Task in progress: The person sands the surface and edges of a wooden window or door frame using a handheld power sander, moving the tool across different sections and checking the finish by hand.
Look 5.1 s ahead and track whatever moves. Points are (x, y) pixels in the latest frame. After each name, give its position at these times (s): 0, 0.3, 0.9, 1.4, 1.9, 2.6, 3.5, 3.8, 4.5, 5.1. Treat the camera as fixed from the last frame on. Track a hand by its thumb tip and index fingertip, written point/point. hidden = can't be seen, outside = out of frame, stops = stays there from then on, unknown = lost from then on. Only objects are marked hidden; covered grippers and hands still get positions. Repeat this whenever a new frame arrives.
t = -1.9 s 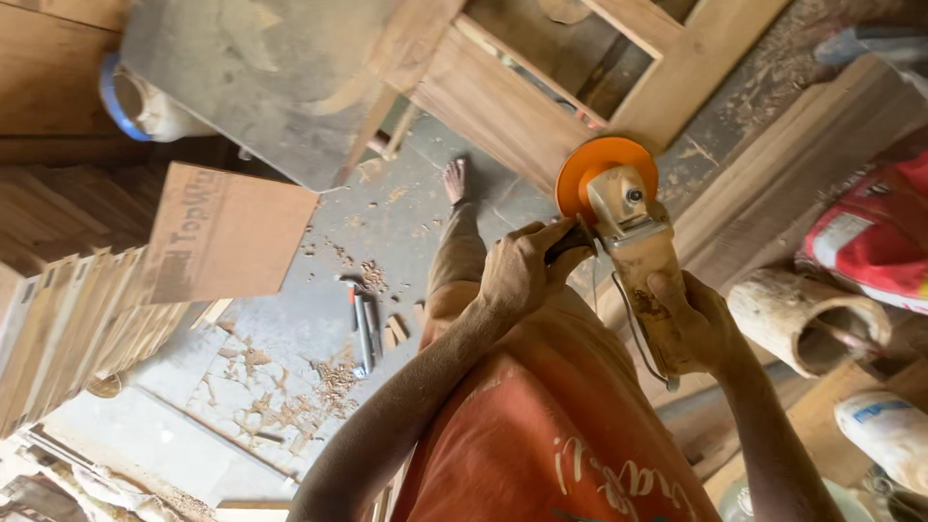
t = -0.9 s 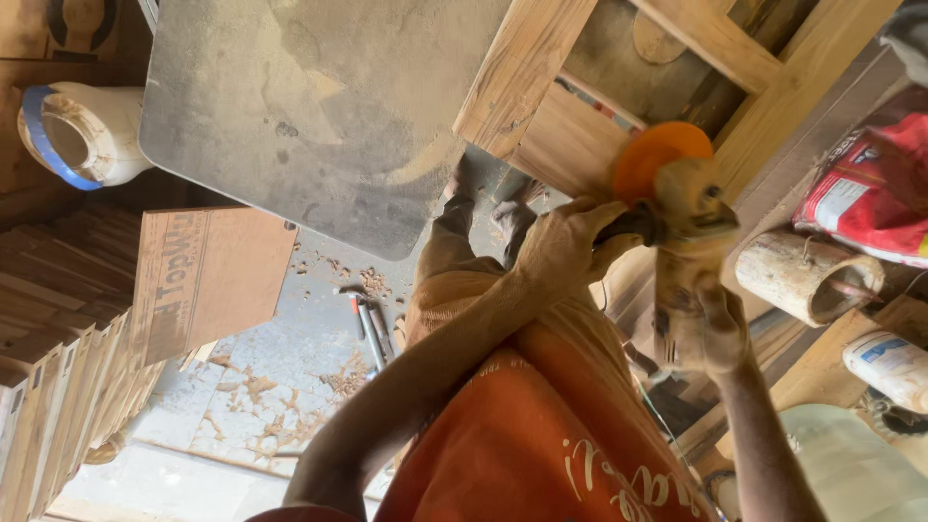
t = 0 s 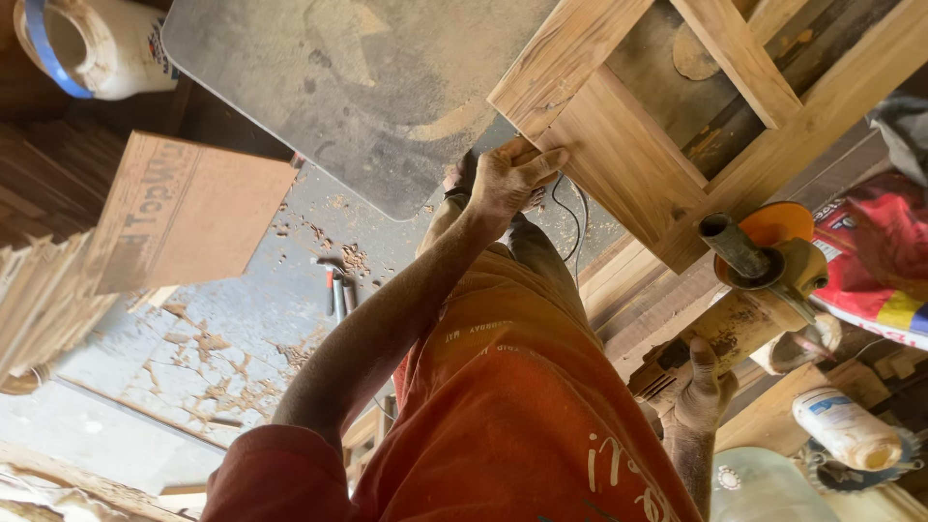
power sander with orange disc: (742, 307) (758, 302) (746, 257) (605, 154) (631, 186) (709, 209) (599, 209) (645, 236) (683, 168) (693, 216)
left hand: (559, 154)/(554, 154) (573, 130)/(575, 123) (606, 167)/(619, 192) (550, 162)/(534, 125) (584, 198)/(577, 165) (663, 217)/(662, 192) (548, 230)/(542, 190) (603, 248)/(593, 224) (628, 173)/(621, 152) (656, 225)/(643, 199)
right hand: (704, 349)/(702, 335) (720, 353)/(714, 340) (707, 316)/(698, 310) (620, 203)/(607, 195) (648, 231)/(628, 225) (724, 255)/(694, 251) (620, 257)/(602, 234) (657, 282)/(631, 275) (702, 214)/(679, 209) (703, 259)/(674, 253)

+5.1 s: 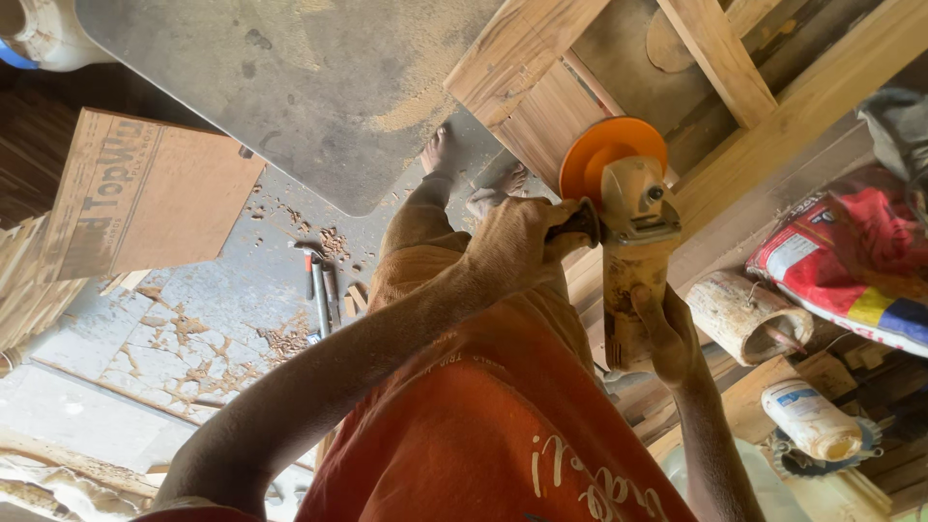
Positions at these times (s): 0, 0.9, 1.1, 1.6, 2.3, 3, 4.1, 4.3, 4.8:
power sander with orange disc: (634, 239) (449, 134) (489, 174) (550, 275) (553, 192) (578, 275) (575, 221) (610, 256) (657, 318)
left hand: (586, 242)/(580, 214) (375, 135)/(382, 115) (416, 170)/(424, 162) (490, 277)/(497, 250) (490, 197)/(492, 188) (521, 282)/(519, 259) (520, 211)/(519, 197) (556, 257)/(555, 225) (617, 313)/(612, 290)
right hand: (642, 286)/(620, 278) (470, 184)/(474, 186) (503, 229)/(501, 227) (560, 320)/(543, 313) (563, 244)/(554, 250) (589, 317)/(568, 313) (587, 263)/(572, 269) (618, 300)/(590, 302) (660, 362)/(630, 349)

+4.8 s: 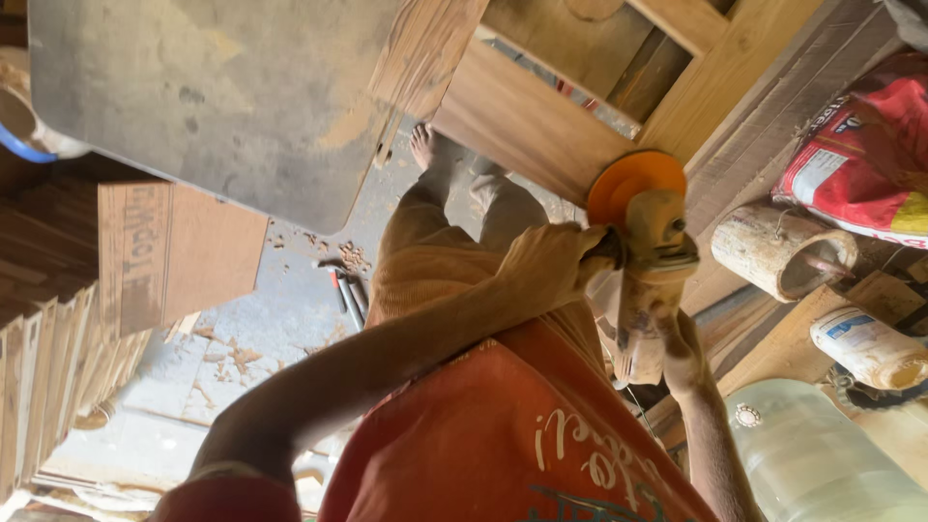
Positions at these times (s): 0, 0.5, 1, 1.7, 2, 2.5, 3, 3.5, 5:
power sander with orange disc: (654, 264) (465, 123) (615, 241) (784, 139) (850, 129) (691, 199) (680, 263) (587, 177) outside
left hand: (606, 267)/(598, 244) (399, 134)/(403, 126) (568, 246)/(562, 215) (748, 123)/(724, 112) unknown
right hand: (667, 309)/(639, 302) (495, 173)/(493, 181) (628, 293)/(609, 291) (784, 186)/(742, 197) (906, 61)/(853, 87) (719, 243)/(679, 251) (696, 305)/(663, 293) (607, 221)/(584, 216) outside/(659, 2)

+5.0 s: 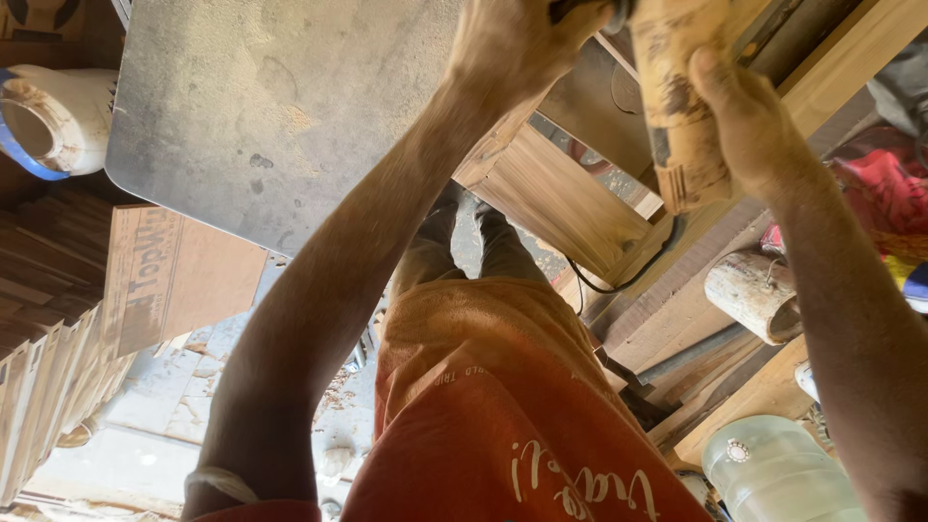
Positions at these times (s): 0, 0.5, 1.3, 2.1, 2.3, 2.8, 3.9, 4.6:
power sander with orange disc: (679, 73) (504, 210) (613, 283) (665, 290) (659, 292) (468, 179) (519, 218) (613, 308)
left hand: outside/(594, 17) (437, 238)/(429, 207) (558, 293)/(553, 279) (614, 296)/(605, 275) (620, 305)/(613, 270) (391, 211)/(389, 183) (452, 238)/(458, 226) (567, 328)/(560, 297)
right hand: (713, 58)/(670, 87) (532, 254)/(534, 249) (637, 317)/(607, 316) (677, 330)/(645, 325) (673, 328)/(645, 321) (503, 226)/(501, 230) (548, 256)/(538, 263) (625, 342)/(602, 331)

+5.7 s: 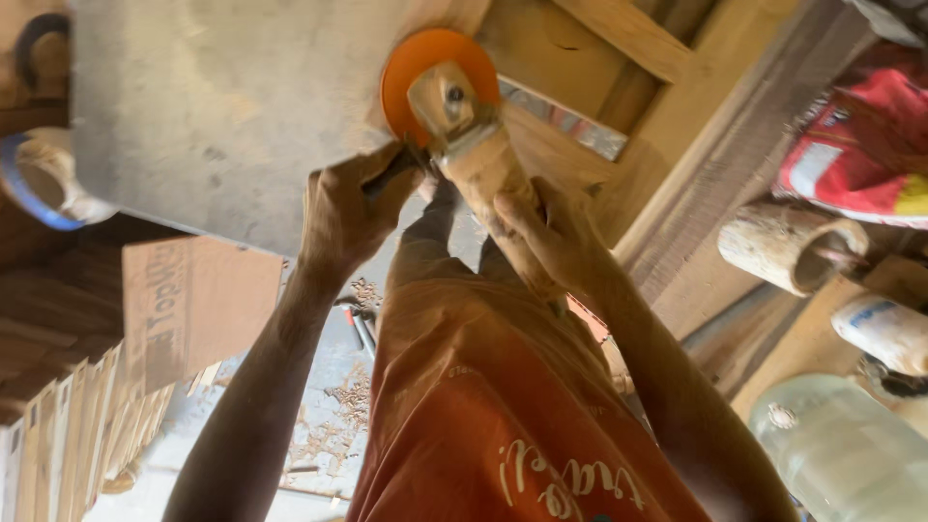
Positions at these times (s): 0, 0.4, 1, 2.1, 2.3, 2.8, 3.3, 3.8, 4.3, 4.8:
power sander with orange disc: (476, 157) (639, 218) (718, 71) (567, 141) (532, 119) (418, 100) (383, 228) (370, 219) (420, 77) outside
left hand: (416, 171)/(414, 145) (592, 226)/(580, 198) (649, 92)/(641, 71) (531, 193)/(508, 177) (494, 172)/(488, 161) (386, 152)/(366, 136) (384, 273)/(379, 267) (375, 273)/(363, 269) (396, 152)/(377, 152) outside
right hand: (509, 204)/(518, 209) (661, 264)/(631, 250) (758, 101)/(722, 128) (612, 145)/(618, 144) (580, 121)/(592, 130) (443, 91)/(476, 93) (402, 228)/(447, 209) (388, 219)/(432, 200) (465, 49)/(513, 49) outside

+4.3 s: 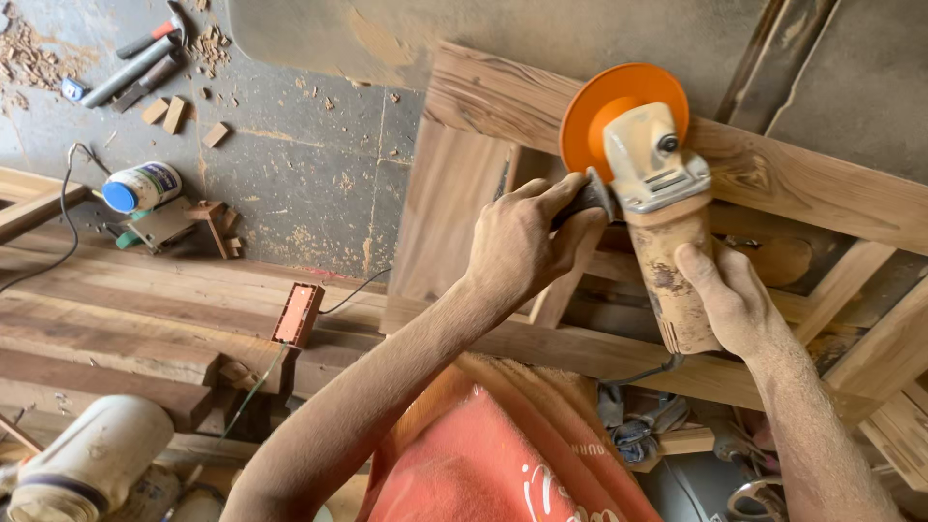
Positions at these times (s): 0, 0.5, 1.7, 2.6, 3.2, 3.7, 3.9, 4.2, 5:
power sander with orange disc: (661, 206) (829, 253) (509, 149) (428, 246) (649, 213) (861, 263) (908, 272) outside (597, 185)
left hand: (597, 213)/(583, 171) (781, 260)/(757, 221) (454, 161)/(435, 136) (378, 274)/(362, 250) (590, 202)/(577, 167) (816, 246)/(801, 212) (863, 255)/(836, 234) (895, 245)/(897, 220) (536, 195)/(527, 182)
right hand: (688, 249)/(664, 258) (853, 290)/(799, 288) (532, 174)/(537, 202) (459, 275)/(483, 270) (669, 251)/(637, 251) (888, 288)/(821, 274) outside/(868, 277) outside (634, 206)/(613, 212)

